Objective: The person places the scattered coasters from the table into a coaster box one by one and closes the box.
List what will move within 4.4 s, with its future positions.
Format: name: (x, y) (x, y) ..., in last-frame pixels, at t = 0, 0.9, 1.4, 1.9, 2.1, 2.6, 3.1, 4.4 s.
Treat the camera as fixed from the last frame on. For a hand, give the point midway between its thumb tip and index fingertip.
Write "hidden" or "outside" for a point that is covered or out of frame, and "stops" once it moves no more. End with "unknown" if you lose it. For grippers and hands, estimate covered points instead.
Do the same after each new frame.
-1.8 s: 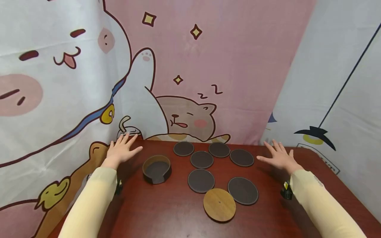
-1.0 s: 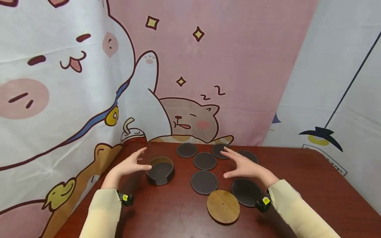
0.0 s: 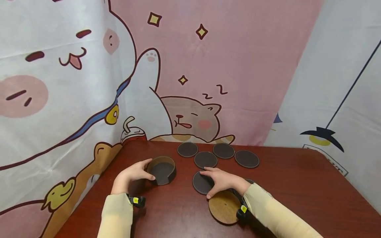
dark round coaster: (205, 182) (205, 183) (204, 176) (200, 163) (199, 159) (191, 158) (178, 160) (159, 168)
right hand: (207, 185) (205, 185) (204, 176) (200, 164) (199, 160) (191, 160) (179, 161) (160, 168)

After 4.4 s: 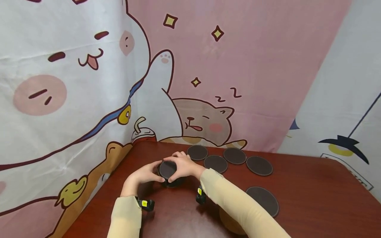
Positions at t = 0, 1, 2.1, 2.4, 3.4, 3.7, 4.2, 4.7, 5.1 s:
dark round coaster: (215, 164) (215, 164) (216, 164) (216, 165) (215, 160) (216, 155) (217, 150) (209, 154) (198, 158)
right hand: (170, 170) (172, 168) (215, 163) (216, 165) (215, 162) (217, 157) (217, 152) (210, 156) (198, 161)

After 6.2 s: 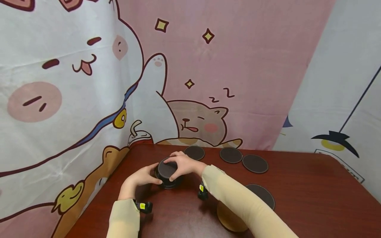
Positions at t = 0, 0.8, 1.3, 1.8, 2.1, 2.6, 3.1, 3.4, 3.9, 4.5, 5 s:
right hand: (171, 171) (168, 174) (168, 174) (170, 171) (177, 164) (207, 158) (239, 155) (253, 156) (256, 161) stops

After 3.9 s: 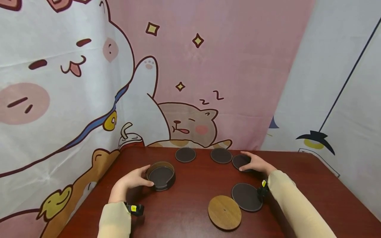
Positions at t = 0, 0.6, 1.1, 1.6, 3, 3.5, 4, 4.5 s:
dark round coaster: (243, 163) (244, 163) (243, 161) (243, 154) (219, 152) (199, 155) (182, 158) (169, 164)
right hand: (245, 161) (245, 165) (243, 162) (243, 156) (220, 155) (200, 158) (184, 163) (171, 167)

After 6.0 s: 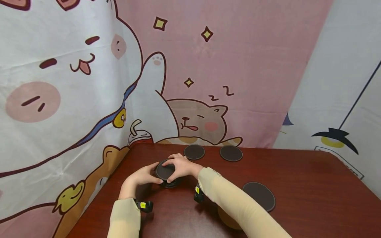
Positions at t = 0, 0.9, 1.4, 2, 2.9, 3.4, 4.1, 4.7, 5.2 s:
dark round coaster: (231, 153) (231, 153) (231, 153) (232, 153) (230, 154) (230, 154) (223, 147) (213, 148) (199, 152)
right hand: (169, 174) (190, 154) (218, 146) (235, 150) (231, 155) (231, 154) (223, 149) (214, 150) (200, 155)

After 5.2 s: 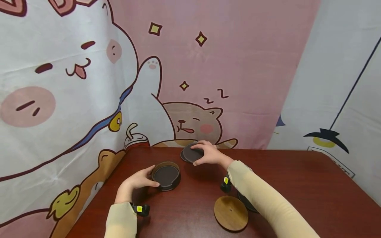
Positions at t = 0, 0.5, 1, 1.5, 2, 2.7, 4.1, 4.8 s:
dark round coaster: (194, 153) (175, 163) (166, 170) (164, 172) (164, 173) (165, 175) stops
dark round coaster: (184, 157) (184, 157) (184, 157) (184, 157) (184, 157) (184, 157) (189, 152) (190, 152)
right hand: (196, 156) (177, 166) (169, 171) (167, 175) (166, 175) (170, 168) (194, 155) (193, 156)

